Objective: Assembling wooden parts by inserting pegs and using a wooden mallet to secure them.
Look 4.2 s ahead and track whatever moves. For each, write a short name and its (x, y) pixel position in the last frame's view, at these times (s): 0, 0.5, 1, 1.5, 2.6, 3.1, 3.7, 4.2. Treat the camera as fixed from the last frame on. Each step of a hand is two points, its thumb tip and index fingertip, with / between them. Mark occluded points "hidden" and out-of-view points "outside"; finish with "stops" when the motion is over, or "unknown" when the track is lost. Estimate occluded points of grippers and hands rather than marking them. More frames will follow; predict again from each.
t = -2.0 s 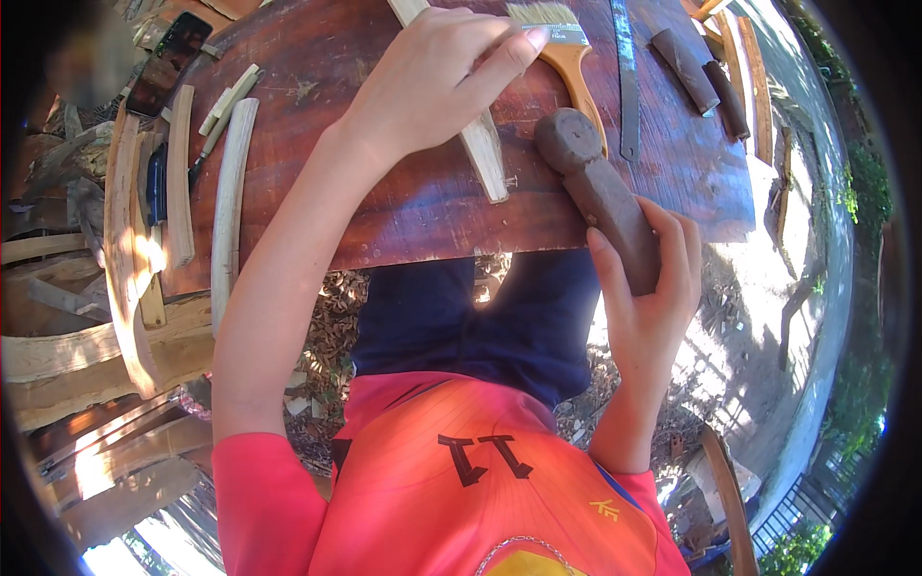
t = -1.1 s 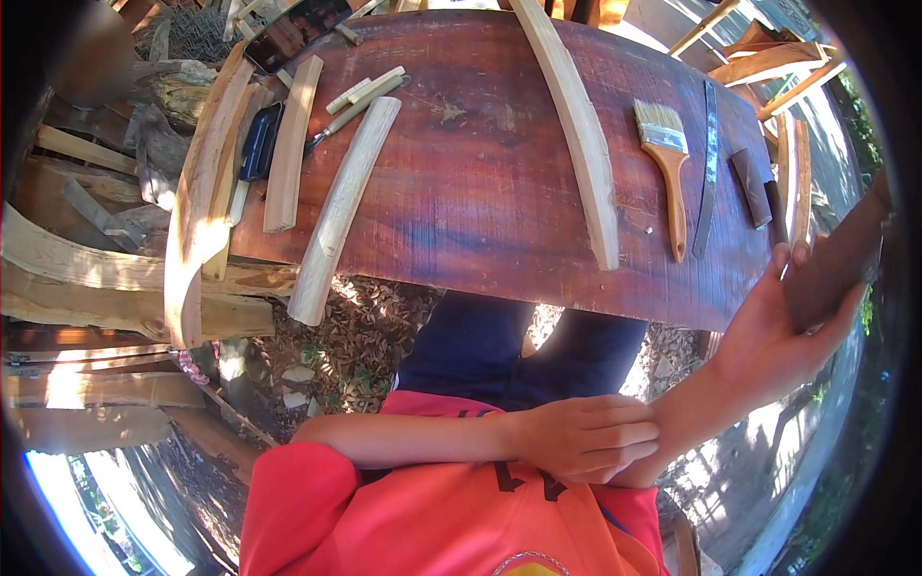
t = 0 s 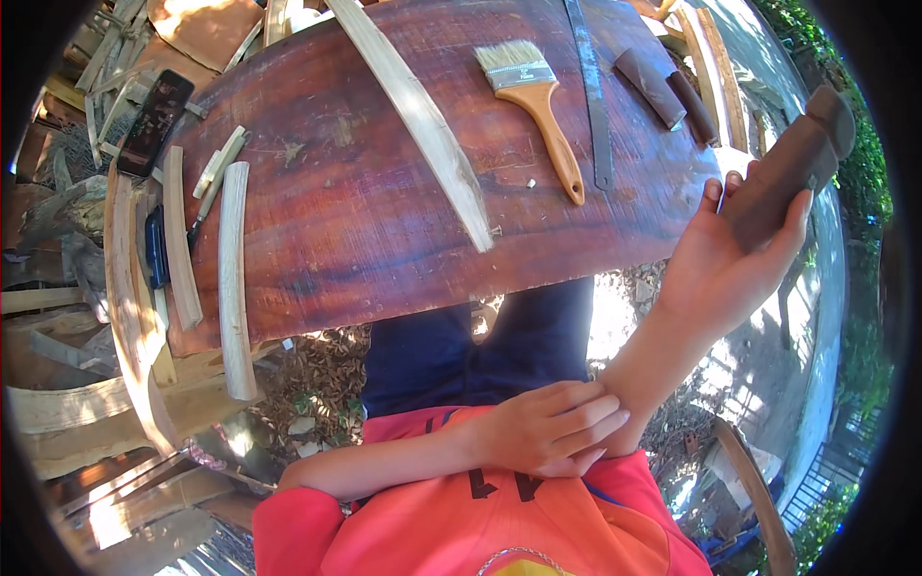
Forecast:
dark brown wooden mallet: (787, 170) (768, 165) (660, 138) (642, 155) stops
long pale wooden bar with pegs: (416, 109) (416, 109) (416, 109) (405, 95) (394, 95) (383, 101) (381, 107) (382, 119)
left hand: (604, 438)/(639, 406) (608, 424)/(642, 391) (549, 330)/(570, 308) (503, 246)/(494, 228) (463, 262)/(460, 238) (456, 269)/(444, 252) (451, 272)/(439, 255) (444, 288)/(436, 249)
right hand: (803, 197)/(781, 173) (791, 198)/(769, 172) (659, 167)/(692, 157) (647, 179)/(676, 162) stops

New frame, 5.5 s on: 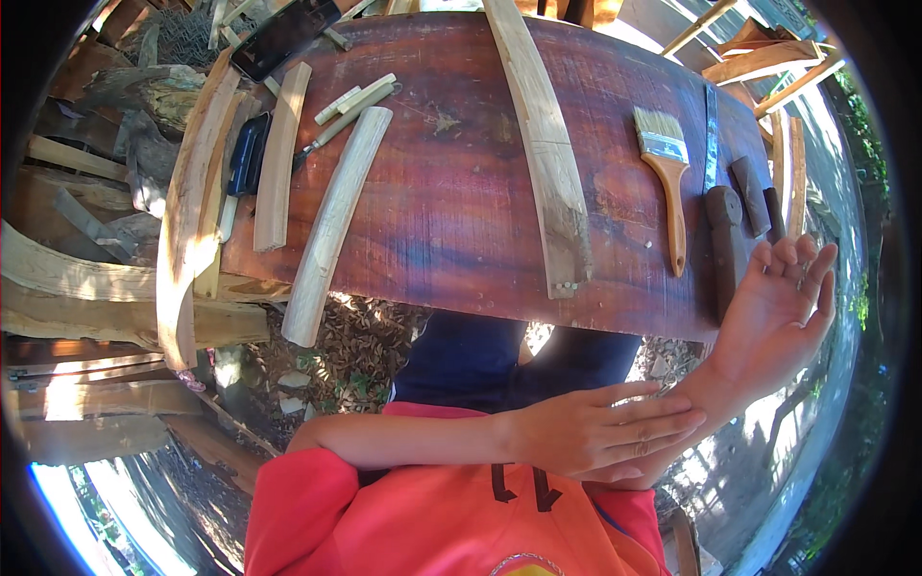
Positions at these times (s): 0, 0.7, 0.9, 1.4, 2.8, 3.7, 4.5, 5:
left hand: (643, 469)/(692, 426) (642, 464)/(678, 411) (641, 468)/(679, 415) (642, 467)/(683, 416) (652, 466)/(692, 424) (650, 469)/(693, 429) (649, 469)/(687, 432) (652, 458)/(683, 430)
right hand: (828, 283)/(824, 236) (816, 287)/(813, 247) (814, 288)/(814, 255) (806, 285)/(810, 257) (800, 281)/(807, 257) stops

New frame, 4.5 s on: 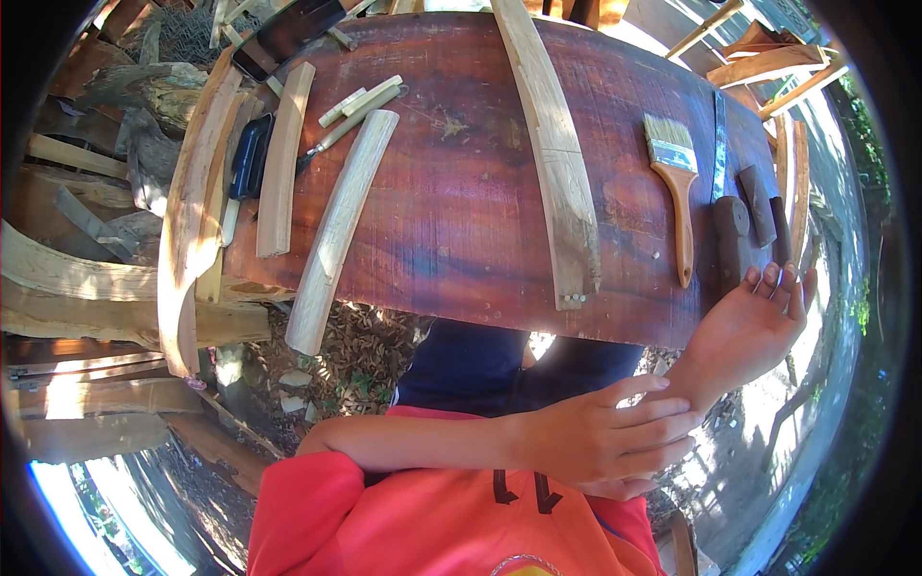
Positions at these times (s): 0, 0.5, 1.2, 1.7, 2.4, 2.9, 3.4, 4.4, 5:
paintbrush with orange handle: (677, 181) (677, 181) (677, 181) (677, 181) (677, 179) (705, 260) (650, 284) (684, 212) (673, 210)
left hand: (650, 477)/(688, 442) (654, 467)/(685, 441) (633, 443)/(637, 427) (543, 252)/(552, 219) (560, 81)/(485, 56) (567, 82)/(503, 48) (569, 81)/(500, 46) (543, 99)/(559, 54) (542, 110)/(578, 108)
right hand: (801, 292)/(809, 265) (799, 292)/(807, 265) (755, 249)/(759, 219) (789, 257)/(802, 251) (691, 217)/(705, 212) (738, 303)/(734, 263) (711, 322)/(701, 284) (702, 271)/(730, 220) (677, 282)/(712, 238)

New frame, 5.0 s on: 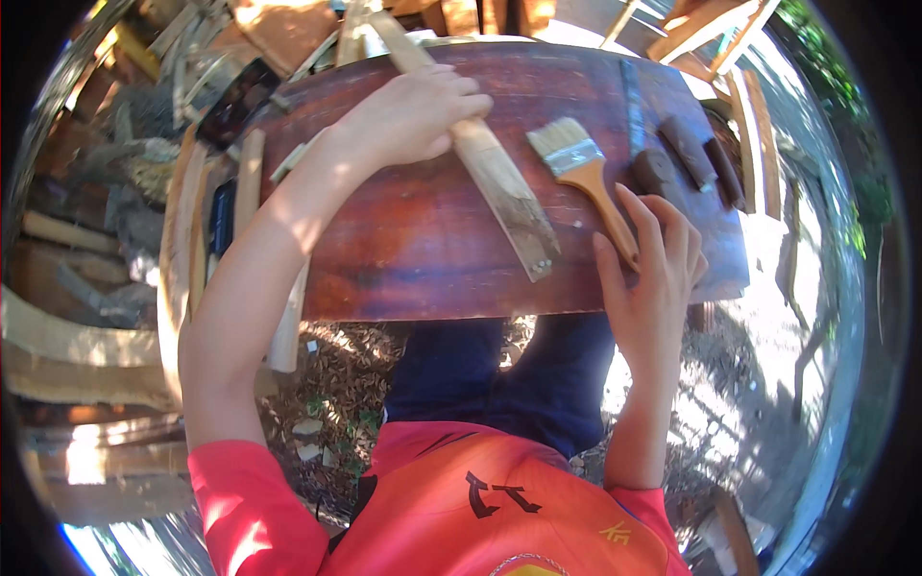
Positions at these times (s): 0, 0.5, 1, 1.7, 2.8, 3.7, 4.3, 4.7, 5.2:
long pale wooden bar with pegs: (470, 134) (499, 106) (517, 60) (501, 44) (483, 49) (490, 54) (483, 55) stops
dark folded sandpaper roll: (687, 153) (687, 153) (687, 153) (687, 153) (682, 145) (676, 84) (614, 60) stops
left hand: (451, 126)/(481, 115) (472, 109)/(494, 80) (518, 64)/(516, 43) (524, 53)/(513, 34) (629, 82)/(603, 47) (596, 45)/(580, 57) stops
right hand: (608, 244)/(628, 192) (658, 215)/(677, 185) (745, 176)/(750, 163) (634, 138)/(630, 119) (691, 158)/(702, 141) (686, 76)/(689, 79) (621, 65)/(630, 54) stops

